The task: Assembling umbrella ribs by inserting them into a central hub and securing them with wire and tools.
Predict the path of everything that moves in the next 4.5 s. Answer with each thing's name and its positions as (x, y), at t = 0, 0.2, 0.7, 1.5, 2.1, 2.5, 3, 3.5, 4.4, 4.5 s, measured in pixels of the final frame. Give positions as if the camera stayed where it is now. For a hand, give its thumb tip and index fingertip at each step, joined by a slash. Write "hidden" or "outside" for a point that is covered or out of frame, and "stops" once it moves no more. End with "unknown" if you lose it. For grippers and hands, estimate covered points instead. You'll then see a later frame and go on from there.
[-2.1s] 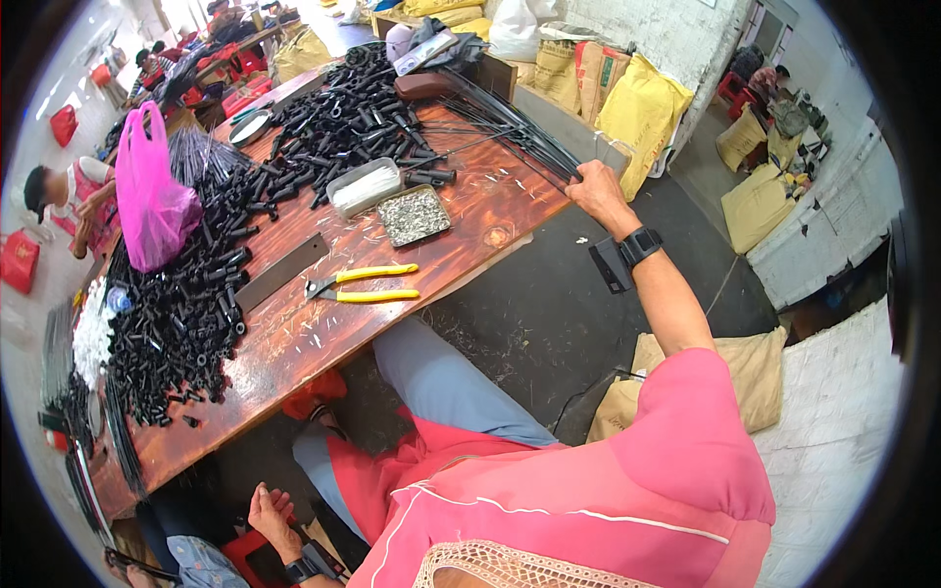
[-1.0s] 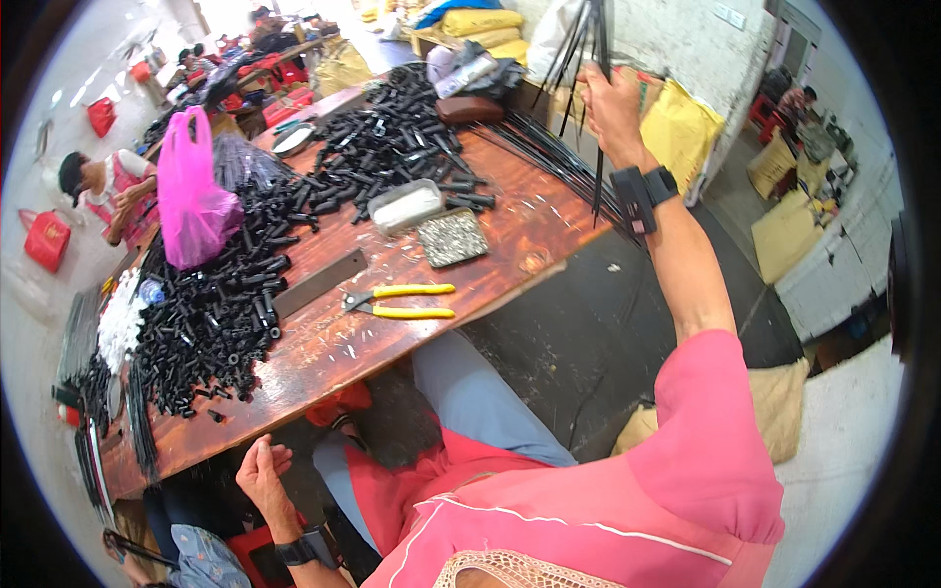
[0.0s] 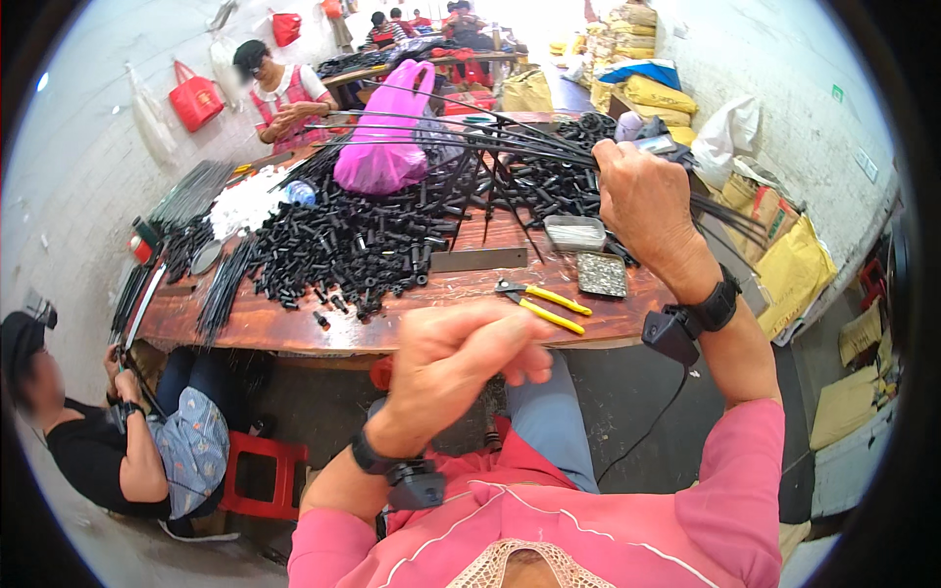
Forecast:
bundle of black umbrella ribs: (537, 147) (460, 183) (406, 244) (423, 236) (432, 252) (440, 259) (447, 271) (455, 259) (439, 285) (431, 282)
single black umbrella rib: hidden hidden hidden hidden hidden hidden hidden hidden (569, 156) (597, 127)
left hand: (519, 317)/(543, 335) (513, 240)/(522, 227) (412, 217)/(455, 195) (420, 189)/(436, 169) (433, 216)/(452, 194) (441, 223)/(460, 206) (462, 230)/(480, 216) (468, 233)/(490, 221) (437, 245)/(454, 220) (440, 246)/(449, 215)
right hand: (613, 176)/(610, 170) (557, 210)/(559, 201) (472, 346)/(469, 378) (473, 314)/(452, 318) (497, 306)/(490, 311) (513, 291)/(518, 306) (506, 306)/(517, 319) (489, 337)/(482, 333) (598, 241)/(594, 242) (617, 213)/(614, 217)

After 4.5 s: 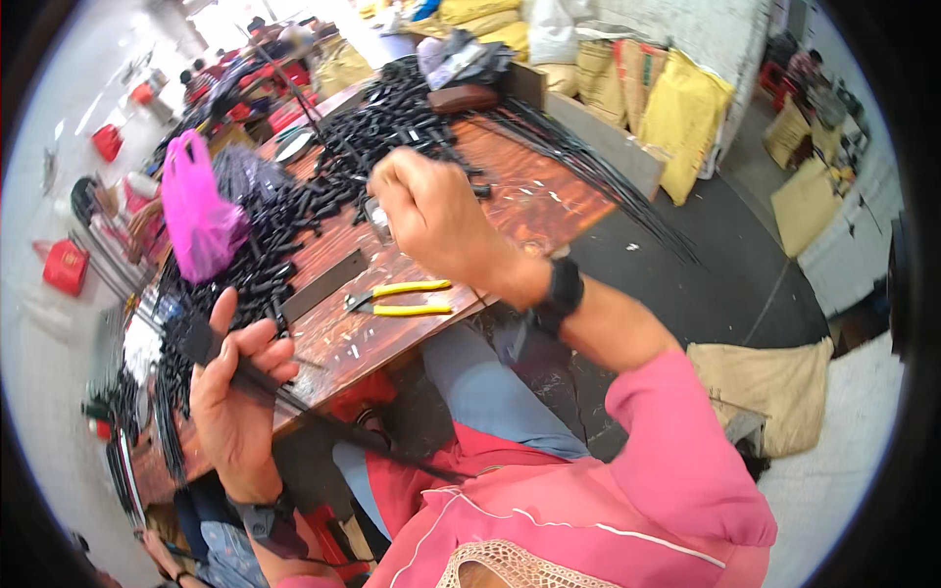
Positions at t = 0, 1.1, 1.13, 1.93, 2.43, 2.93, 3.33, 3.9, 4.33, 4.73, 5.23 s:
bundle of black umbrella ribs: (243, 375) (258, 289) (256, 287) (306, 344) (315, 358) (324, 353) (295, 355) (317, 349) (319, 328) (305, 358) (301, 359)
left hand: (222, 346)/(229, 296) (218, 241)/(243, 204) (220, 234)/(245, 198) (367, 387)/(377, 357) (301, 390)/(293, 358) (264, 326)/(273, 290) (272, 323)/(287, 302) (263, 332)/(278, 319) (282, 307)/(296, 295) (274, 312)/(291, 300) (275, 311)/(291, 299)
right hand: (383, 180)/(386, 184) (293, 325)/(287, 321) (277, 318)/(272, 321) (381, 413)/(377, 406) (392, 390)/(372, 381) (397, 401)/(384, 389) (437, 326)/(437, 323) (398, 191)/(396, 189) (406, 183)/(403, 181) (341, 278)/(296, 278) (337, 279)/(282, 283)

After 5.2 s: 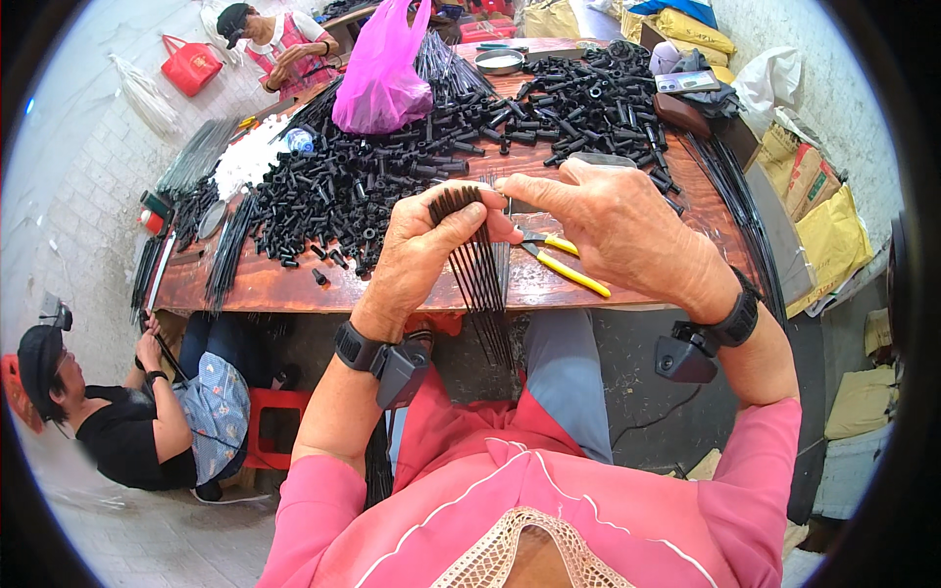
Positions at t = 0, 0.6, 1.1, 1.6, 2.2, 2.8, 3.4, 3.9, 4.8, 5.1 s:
thin silver wire: (494, 188) (504, 193) (496, 188) (504, 195) (523, 190) (617, 162) hidden hidden hidden hidden
thin silver wire: hidden hidden hidden hidden hidden hidden (621, 161) (493, 186) (478, 188) (479, 191)
right hand: (566, 216)/(512, 184) (564, 198)/(516, 190) (550, 191)/(518, 183) (555, 206)/(520, 191) (553, 184)/(552, 181) (632, 174)/(634, 176) (635, 157)/(636, 159) (563, 209)/(514, 186) (558, 204)/(495, 180) (545, 202)/(491, 181)

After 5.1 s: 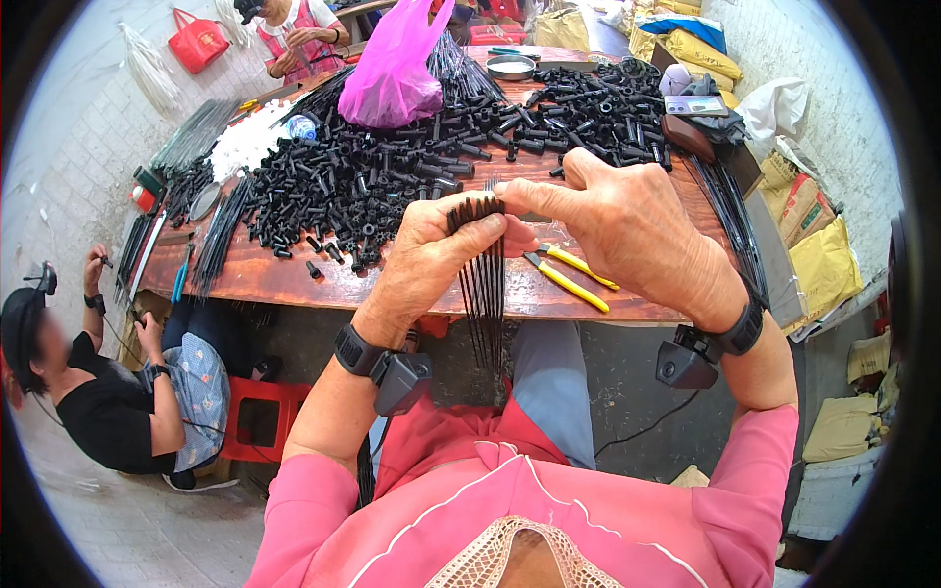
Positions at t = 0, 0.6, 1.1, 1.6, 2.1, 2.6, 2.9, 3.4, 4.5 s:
right hand: (561, 215)/(511, 188) (565, 206)/(531, 200) (558, 209)/(518, 196) (540, 208)/(505, 193) (545, 209)/(489, 183) (543, 204)/(494, 190) (541, 205)/(498, 190) (541, 205)/(501, 191) (547, 288)/(555, 258)

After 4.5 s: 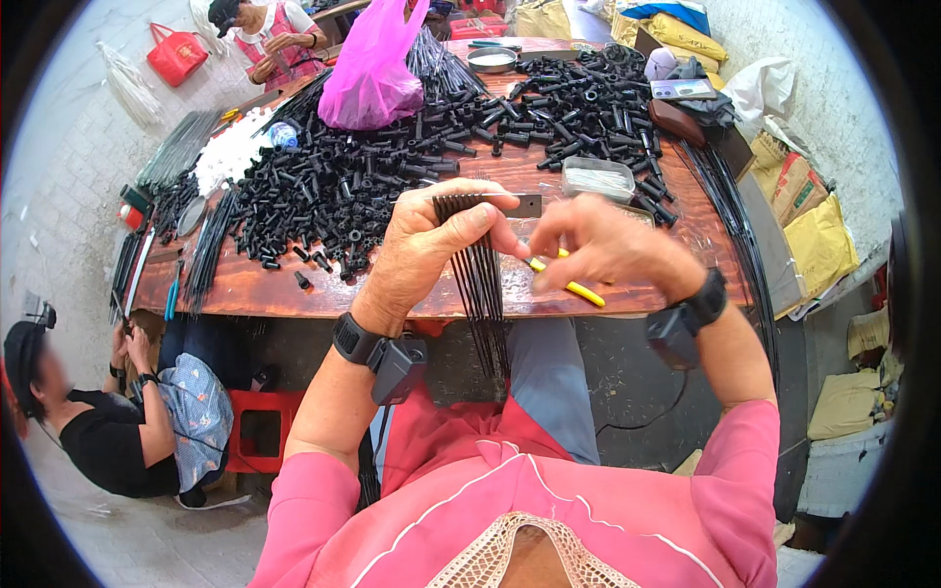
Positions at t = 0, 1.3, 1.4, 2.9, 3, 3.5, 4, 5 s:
bundle of black umbrella ribs: (478, 282) (460, 333) (465, 330) hidden (460, 335) stops
thin silver wire: (473, 196) (426, 487) (425, 475) hidden (398, 457) (397, 395) (394, 400) (386, 412)
left hand: (488, 210)/(510, 203) (486, 251)/(479, 209) (494, 252)/(483, 208) unknown
right hand: (539, 288)/(546, 255) (453, 381)/(455, 371) (461, 378)/(464, 358) (496, 186)/(485, 178) (494, 186)/(482, 180) (501, 187)/(485, 183) stops

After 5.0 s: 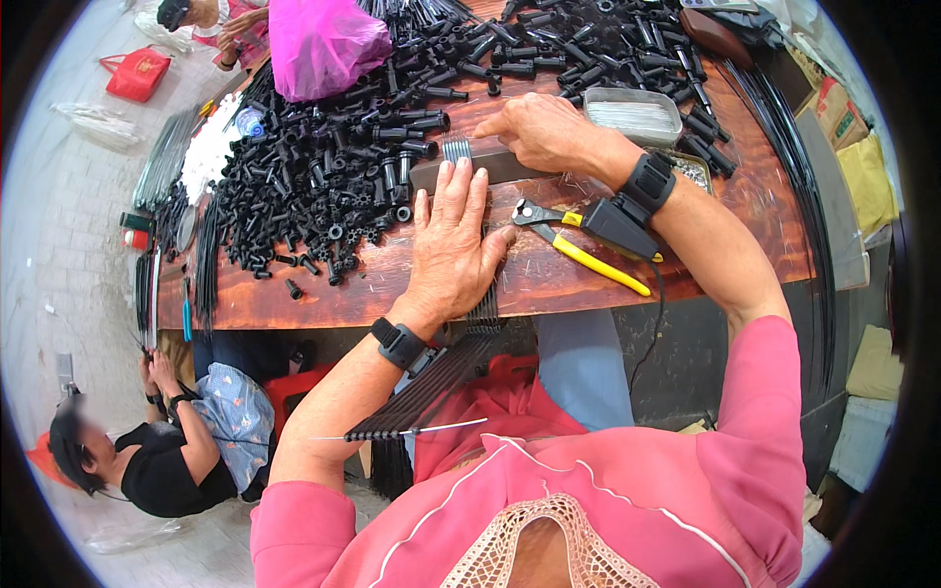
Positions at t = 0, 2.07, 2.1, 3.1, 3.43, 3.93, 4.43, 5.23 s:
thin silver wire: (400, 431) (469, 408) (469, 406) (461, 404) (452, 403) (452, 379) (451, 373) (452, 396)
thin silver wire: hidden hidden hidden hidden hidden hidden (642, 102) (489, 131)
right hand: (513, 137)/(478, 131) (519, 135)/(507, 133) (519, 134)/(507, 133) (505, 131)/(492, 128) (485, 124)/(477, 121) (652, 105)/(649, 101) (658, 103)/(654, 105) (543, 131)/(500, 118)

